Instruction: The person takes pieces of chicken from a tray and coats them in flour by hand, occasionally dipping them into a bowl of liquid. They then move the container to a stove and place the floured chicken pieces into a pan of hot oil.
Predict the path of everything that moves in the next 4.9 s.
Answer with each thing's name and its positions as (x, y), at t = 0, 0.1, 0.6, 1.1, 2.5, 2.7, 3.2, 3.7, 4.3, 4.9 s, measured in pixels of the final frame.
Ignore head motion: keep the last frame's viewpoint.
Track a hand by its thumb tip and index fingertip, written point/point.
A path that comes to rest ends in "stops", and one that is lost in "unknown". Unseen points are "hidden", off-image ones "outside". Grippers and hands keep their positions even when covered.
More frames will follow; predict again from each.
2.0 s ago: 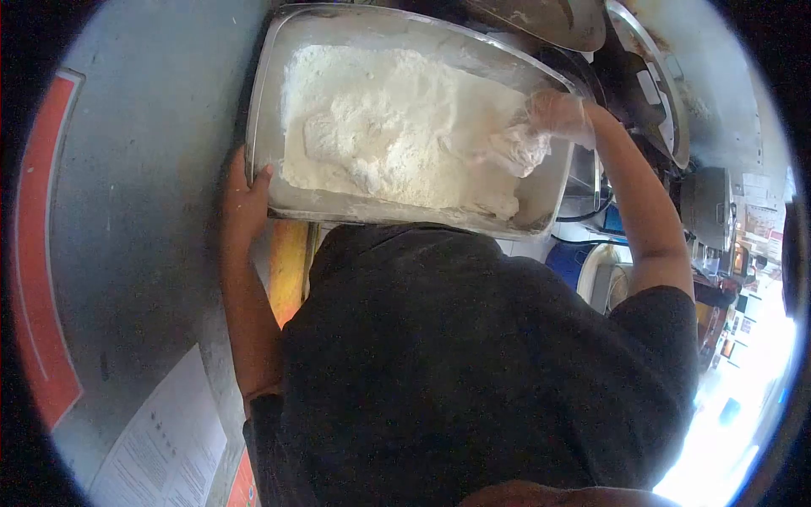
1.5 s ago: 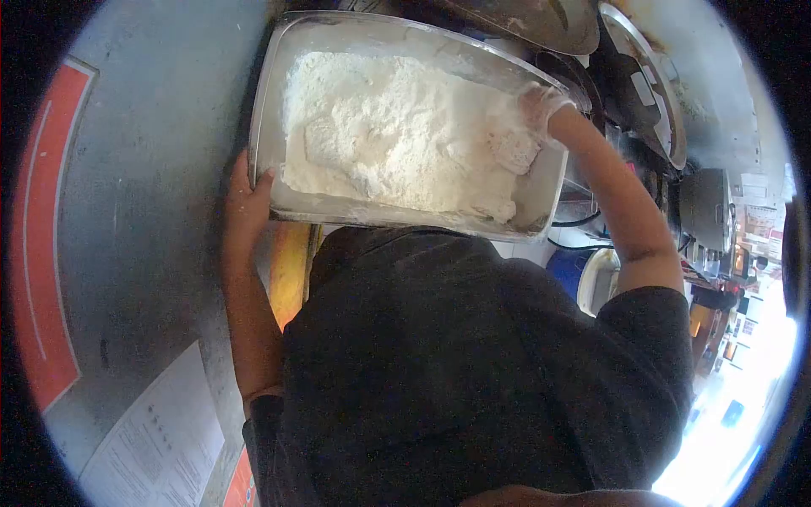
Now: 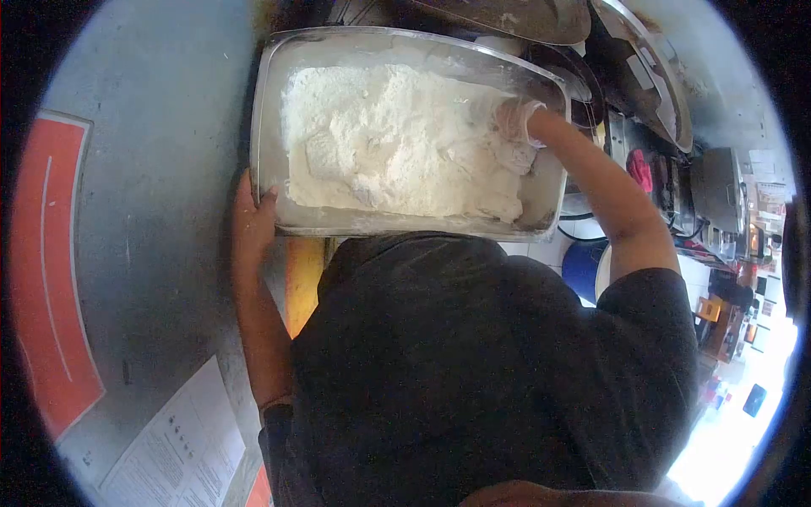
small floured chicken piece: (366, 191) (366, 191) (366, 191) (367, 181) (402, 106) (413, 97) (438, 175) (460, 189) (451, 202) (451, 202)
right hand: (507, 130)/(507, 123) (501, 125)/(507, 116) (396, 160)/(380, 134) (357, 191)/(363, 170) (403, 99)/(401, 90) (426, 88)/(425, 69) (446, 173)/(433, 158) (467, 198)/(455, 183) (446, 137)/(438, 119) (383, 175)/(393, 165)

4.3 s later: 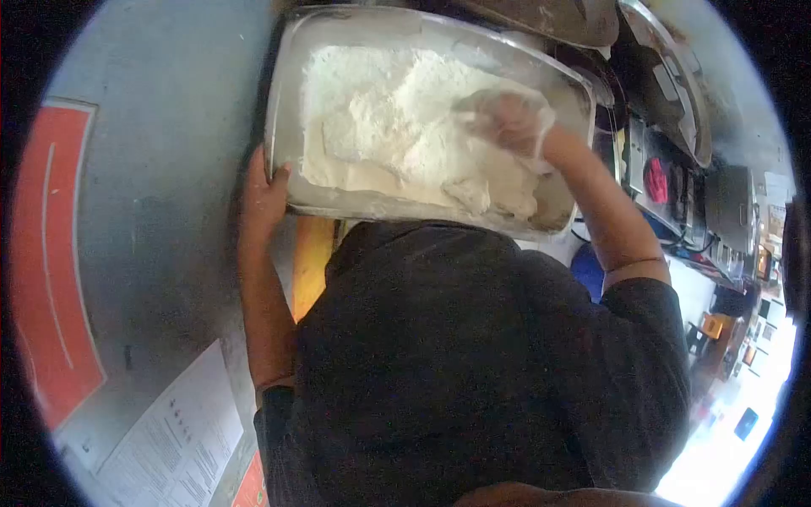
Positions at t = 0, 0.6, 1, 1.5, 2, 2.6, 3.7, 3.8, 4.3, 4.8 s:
floured chicken piece: hidden (396, 151) (404, 159) (432, 131) (480, 114) (493, 107) stops
broad floured chicken piece: (342, 136) (342, 136) (342, 136) (342, 136) (342, 136) (342, 136) (336, 128) (341, 129) (355, 134) (379, 50)
right hand: (468, 127)/(461, 108) (401, 160)/(412, 151) (415, 170)/(427, 154) (447, 131)/(454, 111) (495, 107)/(500, 97) (536, 87)/(536, 85) (327, 157)/(325, 131) (331, 148)/(334, 120) (363, 153)/(337, 138) (367, 46)/(363, 44)

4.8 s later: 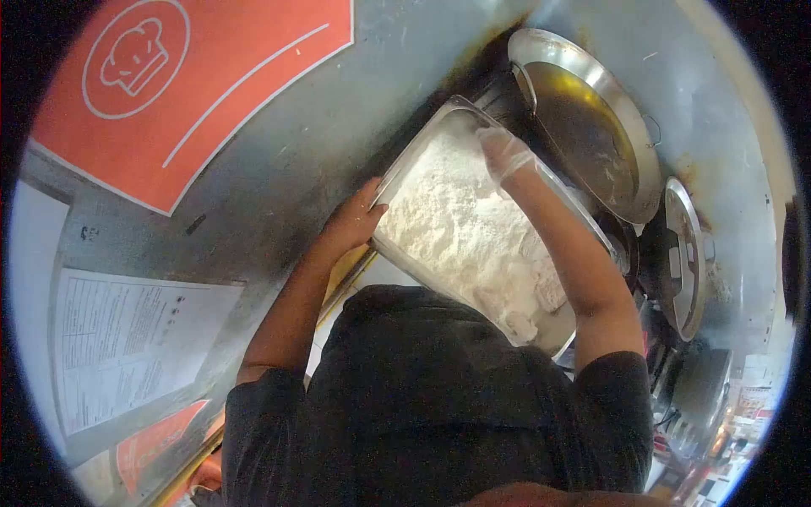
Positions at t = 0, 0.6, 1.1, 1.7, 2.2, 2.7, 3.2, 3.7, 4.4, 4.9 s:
broad floured chicken piece: (487, 162) (436, 190) (411, 222) stops
right hand: (486, 157)/(483, 153) (455, 176)/(451, 172) (448, 191)/(451, 174) (446, 211)/(444, 204) (441, 207)/(438, 194) (625, 102)/(627, 119) (623, 95)/(629, 107) (623, 129)/(620, 123) (624, 121)/(619, 103) (457, 248)/(451, 236)

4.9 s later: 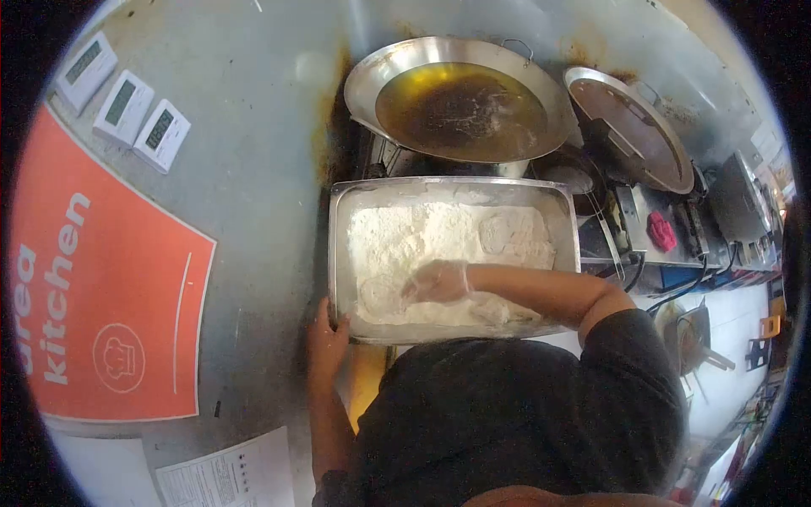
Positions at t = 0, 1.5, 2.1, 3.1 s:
left hand: (346, 315)/(325, 298) (441, 316)/(436, 316) (452, 320)/(446, 320) (430, 287)/(424, 278)
right hand: (412, 304)/(408, 293) (387, 280)/(387, 274) (391, 297)/(375, 279) (399, 313)/(394, 301)

